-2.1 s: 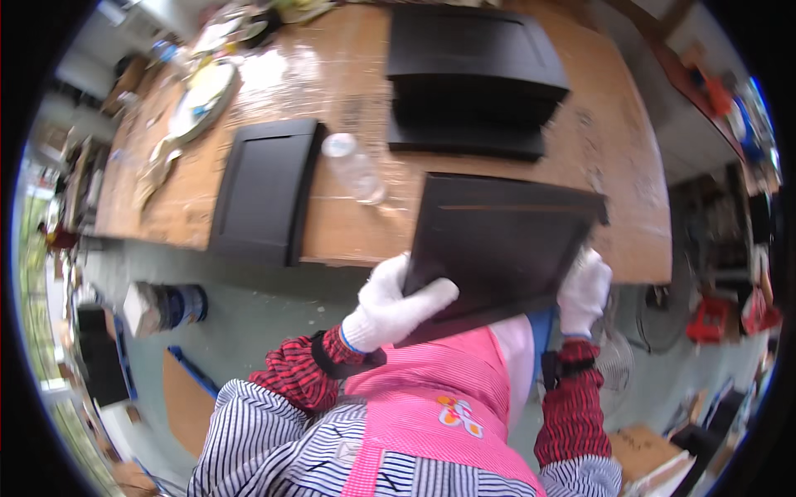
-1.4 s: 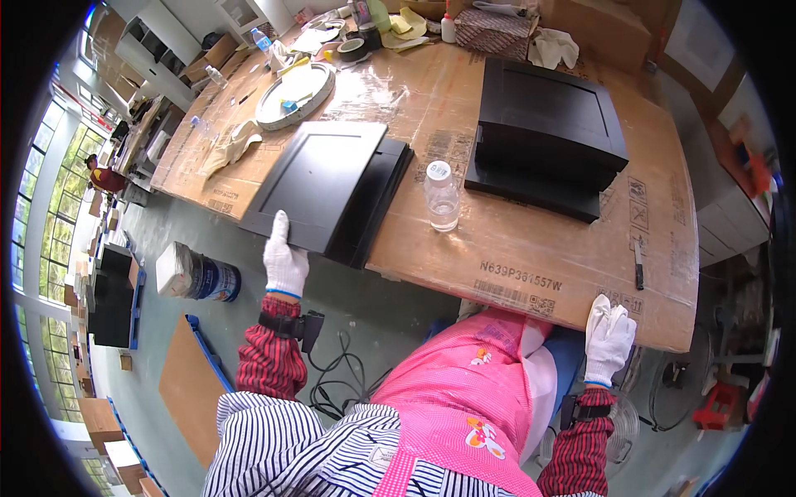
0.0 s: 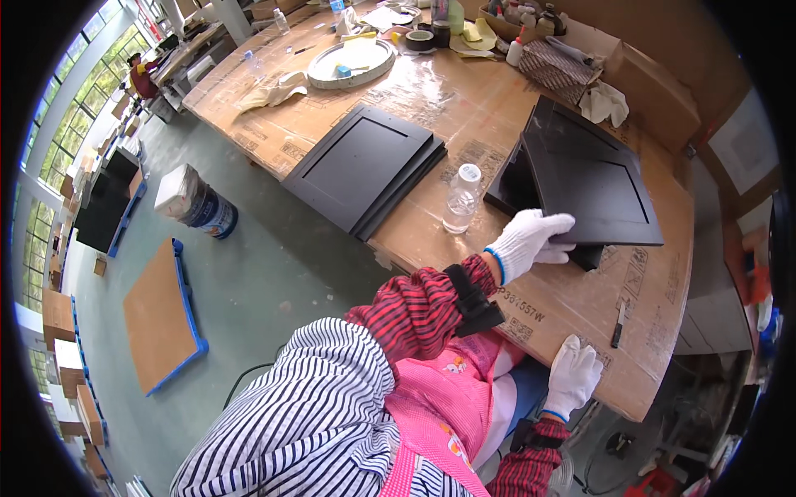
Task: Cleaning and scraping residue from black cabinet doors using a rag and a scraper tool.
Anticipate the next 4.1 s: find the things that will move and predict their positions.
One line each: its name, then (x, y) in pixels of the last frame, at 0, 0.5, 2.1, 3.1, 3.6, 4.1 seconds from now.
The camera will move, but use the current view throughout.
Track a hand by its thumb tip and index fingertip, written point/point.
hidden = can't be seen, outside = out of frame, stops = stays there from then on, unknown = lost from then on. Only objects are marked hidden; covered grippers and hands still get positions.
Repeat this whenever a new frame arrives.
black cabinet door: (593, 180) (576, 282) (540, 302) stops
clear plastic bottle: (463, 199) (463, 199) (463, 199) (436, 190) (438, 192) (445, 190)
white rag: (567, 348) (589, 392) (590, 367) (569, 358) (584, 320) (597, 297)
left hand: (567, 213)/(569, 214) (542, 274)/(538, 279) (471, 266)/(474, 259) (446, 212)/(440, 185) (449, 213)/(443, 190) (456, 208)/(452, 187)
right hand: (574, 343)/(581, 356) (625, 390)/(629, 384) (587, 374)/(597, 371) (567, 363)/(570, 357) (580, 326)/(582, 325) (599, 300)/(599, 300)

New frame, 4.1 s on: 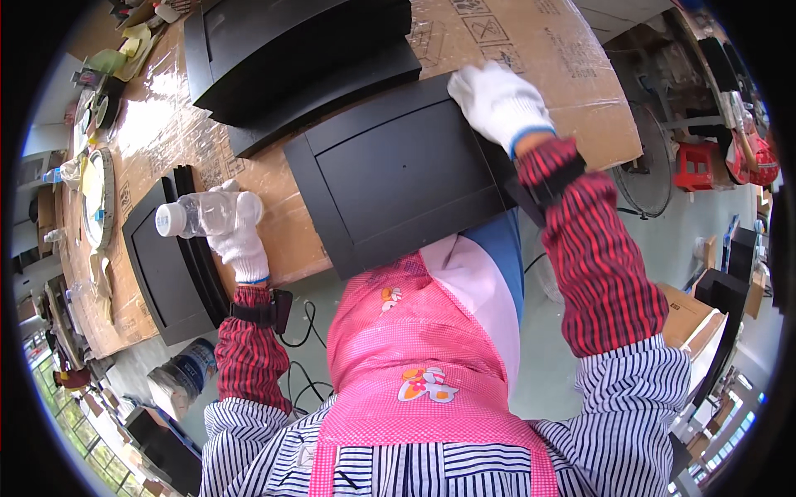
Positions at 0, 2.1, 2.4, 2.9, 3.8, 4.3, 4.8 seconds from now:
clear plastic bottle: (209, 214) (177, 204) (185, 208) (180, 214) stops
white rag: (459, 87) (427, 235) (421, 230) (451, 209) (481, 195) (442, 219) (392, 257)
left hand: (242, 197)/(220, 187) (201, 196)/(191, 181) (225, 206)/(204, 193) (316, 159)/(280, 147) (316, 154)/(284, 147) (317, 151)/(286, 146) (316, 147)/(287, 143)
right hand: (464, 90)/(465, 87) (391, 252)/(393, 246) (409, 237)/(414, 229) (439, 217)/(444, 215) (459, 210)/(463, 206) (431, 232)/(435, 224) (414, 258)/(419, 251)

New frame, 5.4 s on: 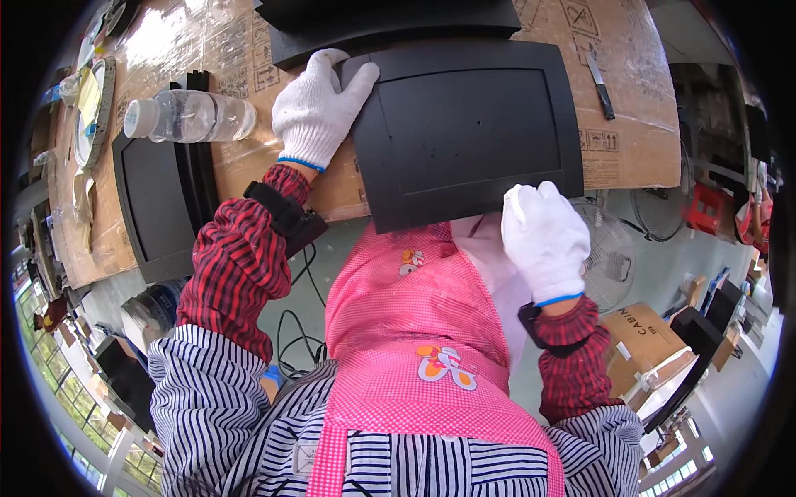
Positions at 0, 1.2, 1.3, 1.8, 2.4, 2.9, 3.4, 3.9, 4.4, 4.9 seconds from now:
black cabinet door: (465, 129) (464, 128) (462, 128) (475, 130) (474, 129) (474, 126) (464, 128) (474, 134) (493, 124) (491, 121)
white rag: (517, 201) (442, 197) (475, 198) (523, 207) (491, 195) (426, 215) (563, 138) (565, 155) (505, 175) (509, 189)
left hand: (372, 72)/(335, 63) (375, 70)/(337, 60) (372, 71)/(335, 63) (378, 71)/(343, 66) (375, 70)/(341, 66) (373, 73)/(341, 70) (381, 86)/(346, 60) (390, 93)/(358, 64) (389, 74)/(371, 58) (378, 69)/(372, 63)
right hand: (507, 209)/(513, 209) (435, 208)/(441, 203) (466, 199)/(471, 197) (514, 194)/(524, 193) (496, 186)/(512, 179) (431, 212)/(452, 197) (570, 136)/(583, 139) (566, 168)/(567, 160) (397, 118)/(403, 107) (404, 135)/(409, 119)

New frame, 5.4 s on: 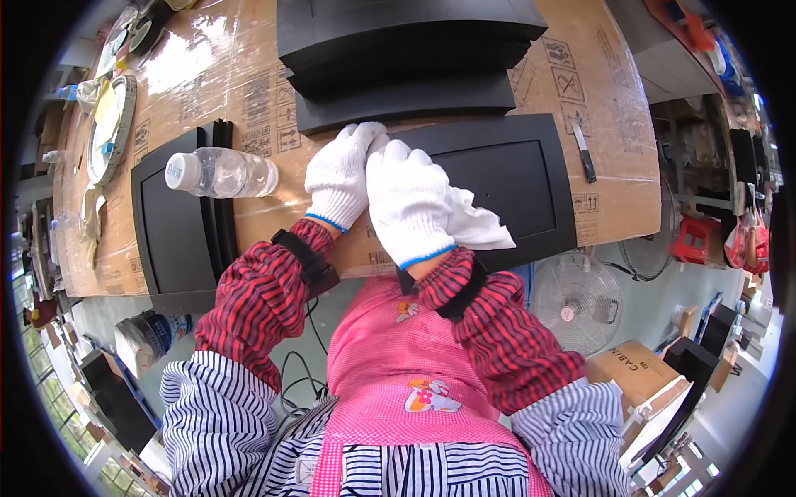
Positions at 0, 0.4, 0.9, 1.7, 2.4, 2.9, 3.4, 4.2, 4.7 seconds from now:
black cabinet door: (479, 190) (470, 198) (468, 194) (463, 195) (464, 189) (460, 185) (468, 183) stops
white rag: (473, 221) (553, 195) (505, 226) (526, 193) (599, 131) stops
black-handled scraper knife: (583, 150) (583, 150) (583, 150) (583, 150) (566, 128) (600, 189) (456, 280) (458, 288) (464, 287)
left hand: (385, 140)/(379, 132) (381, 137)/(375, 131) (373, 135)/(367, 130) (369, 134)/(363, 129) (361, 134)/(354, 129) (390, 149)/(352, 126) (398, 146)/(358, 116) stops
right hand: (392, 176)/(397, 166) (553, 200)/(552, 196) (470, 249)/(465, 237) (522, 200)/(525, 193) (569, 115)/(588, 116) (600, 202)/(605, 183) (455, 282)/(458, 264) (458, 282)/(461, 265) (461, 281)/(464, 263)

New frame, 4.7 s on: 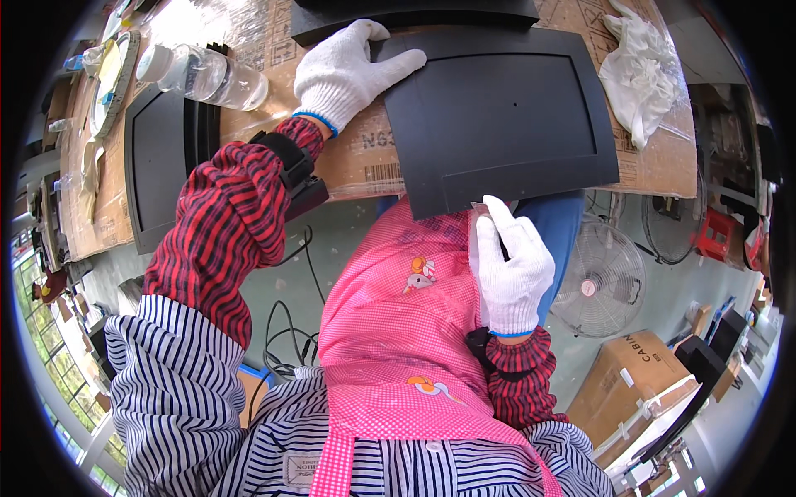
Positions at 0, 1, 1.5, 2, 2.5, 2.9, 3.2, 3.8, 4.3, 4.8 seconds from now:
black cabinet door: (501, 114) (503, 115) (504, 114) (502, 114) (497, 115) (495, 117) (494, 114) (491, 149) (497, 190) (509, 190)
black-handled scraper knife: (493, 226) (447, 206) (453, 205) (480, 210) (506, 215) (526, 218) (660, 198) (593, 230) (627, 227) (421, 148)
left hand: (418, 62)/(372, 34) (422, 62)/(376, 37) (422, 62)/(378, 37) (422, 60)/(378, 35) (417, 60)/(373, 36) (413, 61)/(369, 42) (410, 62)/(368, 42) (339, 129)/(343, 143) (439, 256)/(438, 250) (442, 246)/(445, 223)
right hand: (488, 221)/(492, 198) (450, 204)/(448, 179) (455, 205)/(456, 181) (425, 230)/(400, 215) (526, 179)/(495, 142) (531, 187)/(510, 167) (676, 182)/(669, 160) (609, 204)/(595, 200) (641, 196)/(627, 190) (429, 100)/(419, 97)

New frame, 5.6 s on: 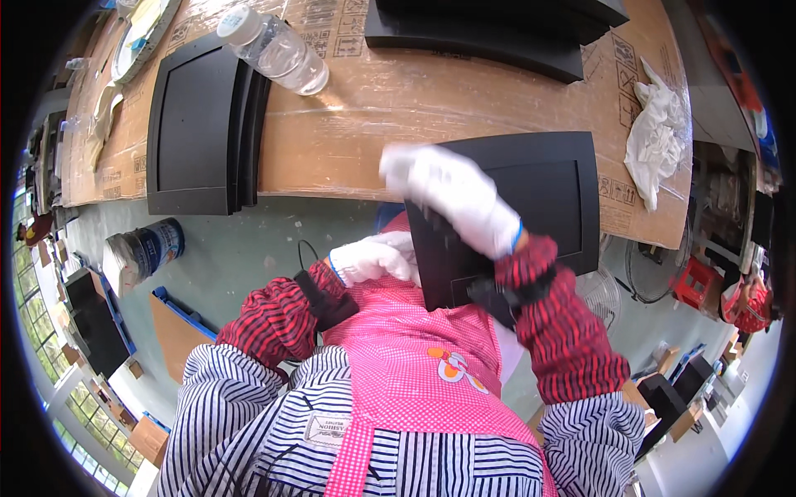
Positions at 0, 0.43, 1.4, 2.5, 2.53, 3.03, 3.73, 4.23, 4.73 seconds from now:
black-handled scraper knife: (464, 219) (466, 245) (449, 228) (448, 230) (448, 230) (448, 229) (447, 228) (448, 230) (488, 203)
left hand: (409, 280)/(447, 246) (435, 257)/(446, 244) (441, 254)/(447, 255) (441, 254)/(447, 255) (441, 254)/(446, 256) (440, 253)/(444, 249) (441, 254)/(444, 248) (440, 253)/(443, 253) (447, 256)/(447, 235)
right hand: (418, 172)/(400, 168) (473, 253)/(470, 250) (460, 237)/(459, 230) (459, 237)/(460, 230) (458, 238)/(459, 231) (457, 237)/(459, 233) (458, 234)/(458, 230) (457, 235)/(458, 233) (484, 210)/(482, 208)

